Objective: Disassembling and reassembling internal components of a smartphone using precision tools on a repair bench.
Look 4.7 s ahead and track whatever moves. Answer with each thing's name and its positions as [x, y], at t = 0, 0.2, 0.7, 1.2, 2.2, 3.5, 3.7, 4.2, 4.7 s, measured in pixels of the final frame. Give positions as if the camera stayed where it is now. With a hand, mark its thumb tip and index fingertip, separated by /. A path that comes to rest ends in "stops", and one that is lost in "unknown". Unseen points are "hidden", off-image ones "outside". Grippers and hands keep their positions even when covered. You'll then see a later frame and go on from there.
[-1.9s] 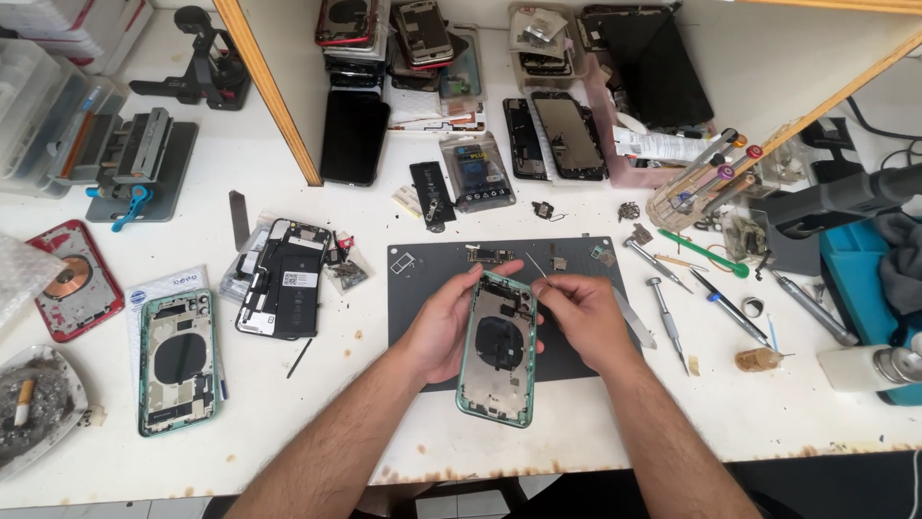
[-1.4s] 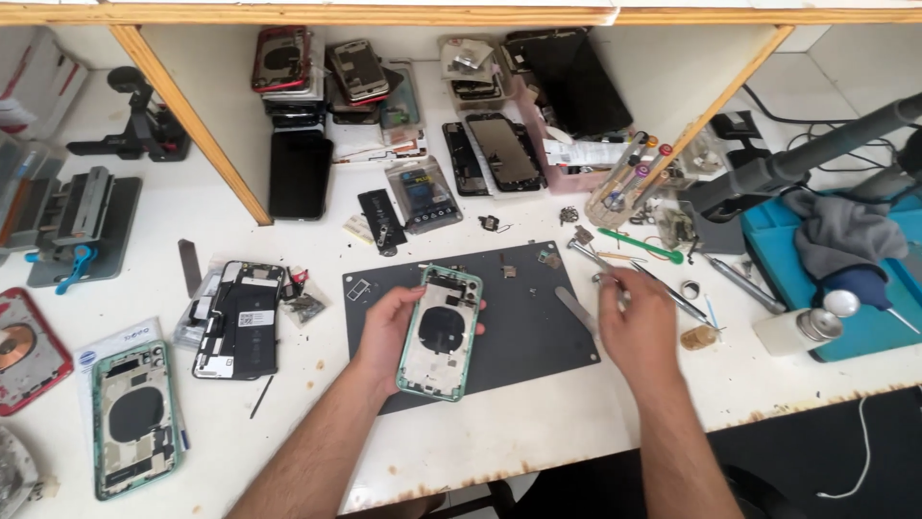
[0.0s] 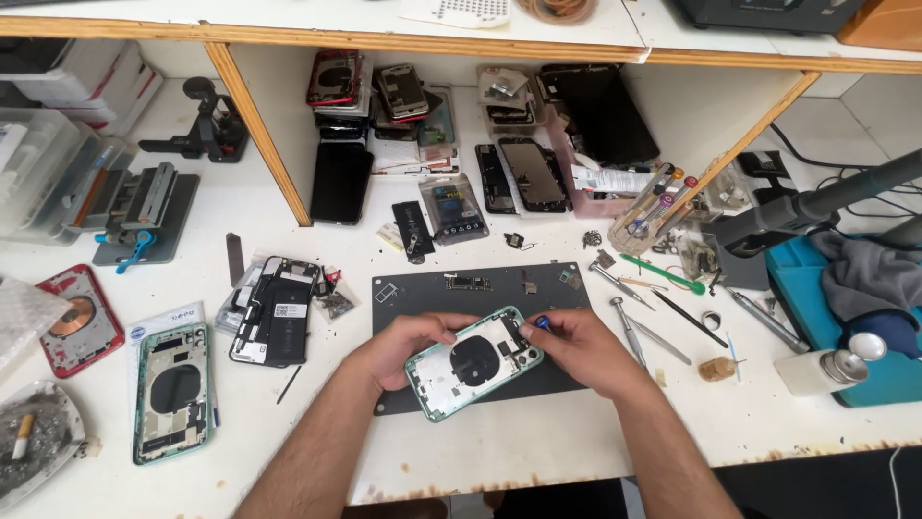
green phone housing: [474, 362] [482, 314] [438, 290] [461, 310] stops
blue-capped precision screwdriver: [546, 326] [564, 306] [533, 360] [535, 320] [476, 317] [463, 318] stops
left hand: [444, 340]/[486, 319] [418, 277]/[471, 265] [367, 259]/[448, 247] [430, 277]/[486, 279] [447, 289]/[452, 261] [442, 282]/[478, 271] [444, 282]/[478, 270] [444, 286]/[471, 269] [439, 292]/[452, 272]
right hand: [523, 329]/[513, 327] [543, 306]/[532, 306] [517, 339]/[504, 335] [528, 333]/[535, 302] [474, 329]/[488, 294] [466, 325]/[467, 298] [465, 324]/[468, 298] [470, 323]/[475, 295] [465, 328]/[467, 301]

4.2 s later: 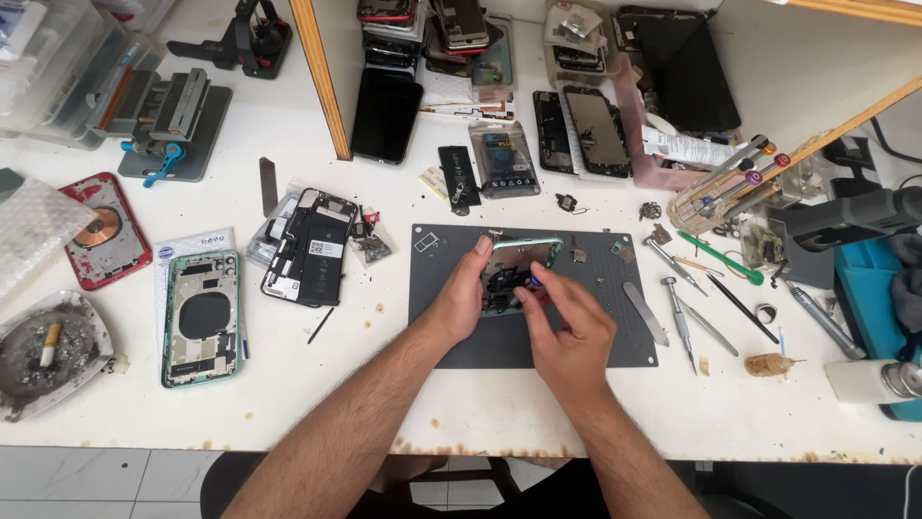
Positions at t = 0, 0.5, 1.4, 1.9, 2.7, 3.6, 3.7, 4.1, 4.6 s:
blue-capped precision screwdriver: [521, 290] [521, 293] [522, 293] [627, 281] [633, 290] [524, 293] stops
left hand: [495, 250]/[522, 236] [487, 256]/[500, 236] [482, 253]/[493, 232] [488, 251]/[521, 241] [496, 248]/[541, 250] [488, 242]/[526, 234] [487, 245]/[525, 236] [488, 250]/[514, 232] [494, 243]/[525, 229]
right hand: [523, 293]/[535, 265] [516, 298]/[526, 270] [521, 306]/[539, 263] [605, 301]/[625, 266] [625, 296]/[628, 280] [516, 306]/[539, 267] [515, 305]/[537, 267] [514, 304]/[535, 266] [512, 305]/[521, 270]

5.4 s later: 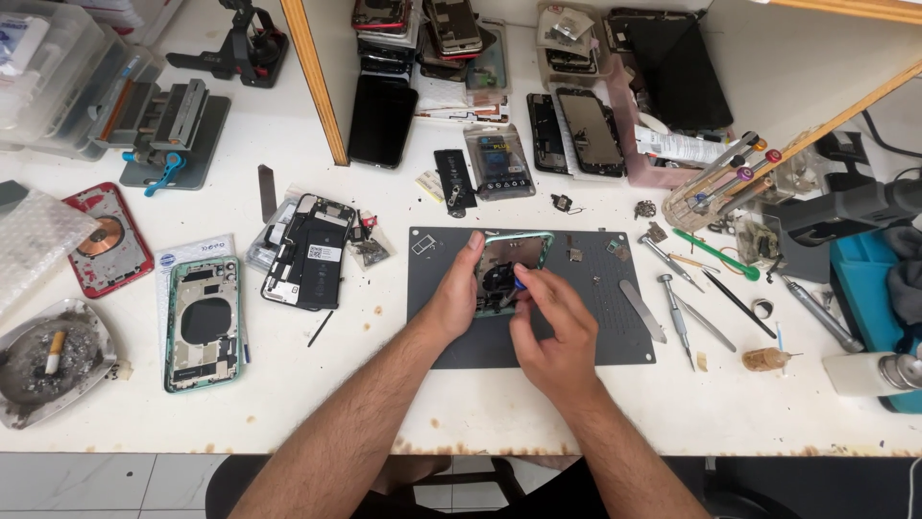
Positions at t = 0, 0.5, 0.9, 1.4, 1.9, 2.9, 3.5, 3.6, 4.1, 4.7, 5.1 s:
green phone housing: [507, 271] [510, 272] [509, 271] [508, 271] [510, 272] [482, 260] [404, 292] [407, 298] [414, 312] [423, 322] [433, 314]
blue-capped precision screwdriver: [514, 290] [518, 291] [519, 291] [534, 290] [609, 285] [648, 290] [648, 297] [648, 297] [646, 299] stops
left hand: [499, 247]/[521, 221] [502, 244]/[516, 217] [493, 245]/[502, 224] [495, 231]/[499, 214] [486, 245]/[533, 243] [448, 213]/[499, 207] [334, 299]/[366, 261] [338, 309]/[363, 269] [361, 335]/[352, 279] [407, 374]/[360, 307] [424, 374]/[370, 310]
right hand: [522, 297]/[517, 269] [517, 301]/[524, 268] [530, 302]/[521, 270] [523, 305]/[549, 264] [597, 297]/[599, 276] [637, 296]/[644, 277] [631, 303]/[642, 287] [631, 303]/[643, 287] [632, 304]/[641, 288] [619, 305]/[637, 288] [618, 307]/[636, 289]

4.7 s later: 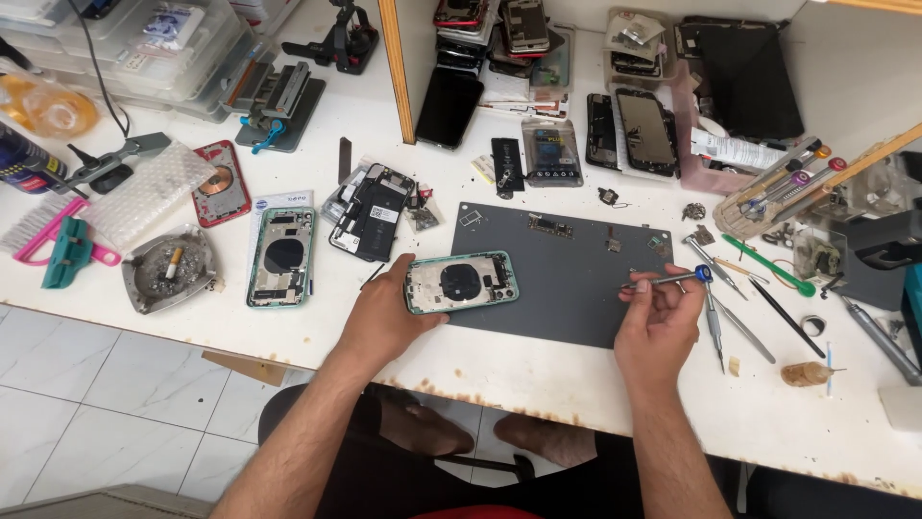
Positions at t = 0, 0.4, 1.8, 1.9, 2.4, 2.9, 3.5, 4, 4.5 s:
green phone housing: [282, 258] [282, 258] [286, 250] [286, 250] [266, 252] [503, 287] [545, 269] [534, 256] [557, 250]
blue-capped precision screwdriver: [668, 280] [668, 281] [679, 283] [679, 285] [688, 289] [613, 288] [628, 302] [646, 301] [682, 276]
left hand: [440, 320]/[409, 258] [455, 319]/[416, 260] [320, 271]/[252, 277] [316, 272]/[255, 279] [290, 287]/[225, 267] [473, 340]/[479, 250] [481, 218]/[519, 214] [458, 216]/[532, 207] [536, 195]/[572, 199]
right hand: [647, 287]/[666, 271] [646, 288]/[665, 272] [655, 285]/[676, 276] [656, 285]/[677, 276] [665, 292]/[683, 275] [603, 287]/[573, 287] [611, 297]/[600, 314] [641, 308]/[627, 280] [657, 287]/[688, 259]

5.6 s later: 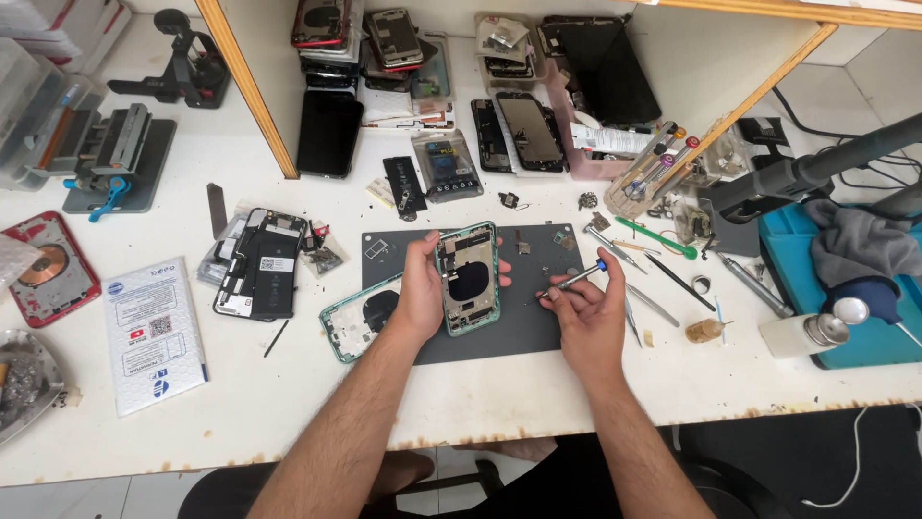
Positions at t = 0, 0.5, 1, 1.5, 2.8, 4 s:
blue-capped precision screwdriver: [573, 280] [598, 281] [589, 283] [585, 283] [502, 299] [498, 299]
left hand: [436, 237]/[501, 242] [436, 240]/[501, 244] [442, 241]/[505, 246] [442, 239]/[505, 246] [459, 274]/[469, 254] [450, 254]/[473, 266]
right hand: [556, 297]/[601, 251] [578, 295]/[628, 255] [573, 296]/[617, 255] [571, 295]/[613, 254] [494, 313]/[519, 271] [493, 313]/[512, 274]

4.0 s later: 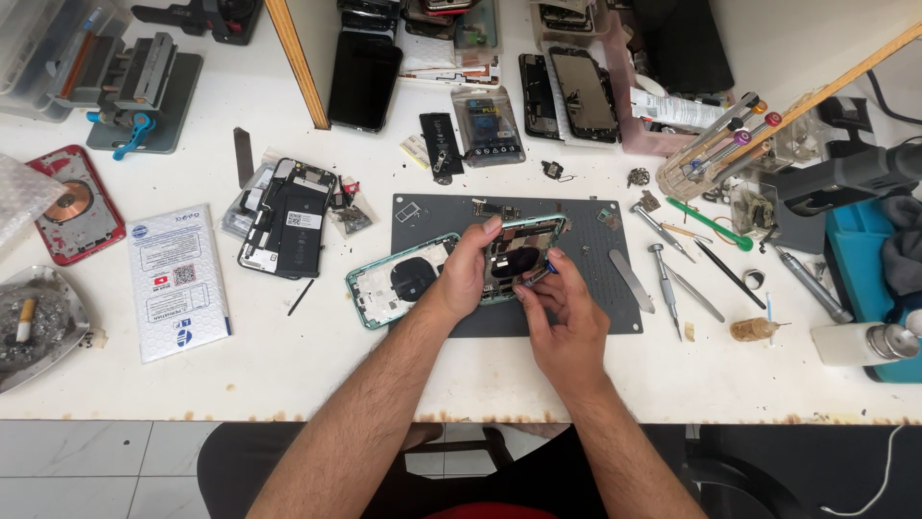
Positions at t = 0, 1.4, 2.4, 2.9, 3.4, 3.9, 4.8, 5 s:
blue-capped precision screwdriver: [536, 278] [533, 275] [616, 275] [603, 268] [592, 270] [642, 270] [628, 271] [631, 271]
left hand: [485, 224]/[509, 240] [494, 247]/[501, 220] [499, 223]/[548, 233] [497, 223]/[552, 234] [500, 225]/[553, 235] [496, 222]/[551, 233] stops
right hand: [529, 293]/[555, 253] [531, 286]/[544, 250] [600, 289]/[658, 256] [589, 285]/[633, 242] [580, 286]/[617, 247] [623, 283]/[677, 247] [614, 287]/[657, 247] [617, 288]/[663, 247]

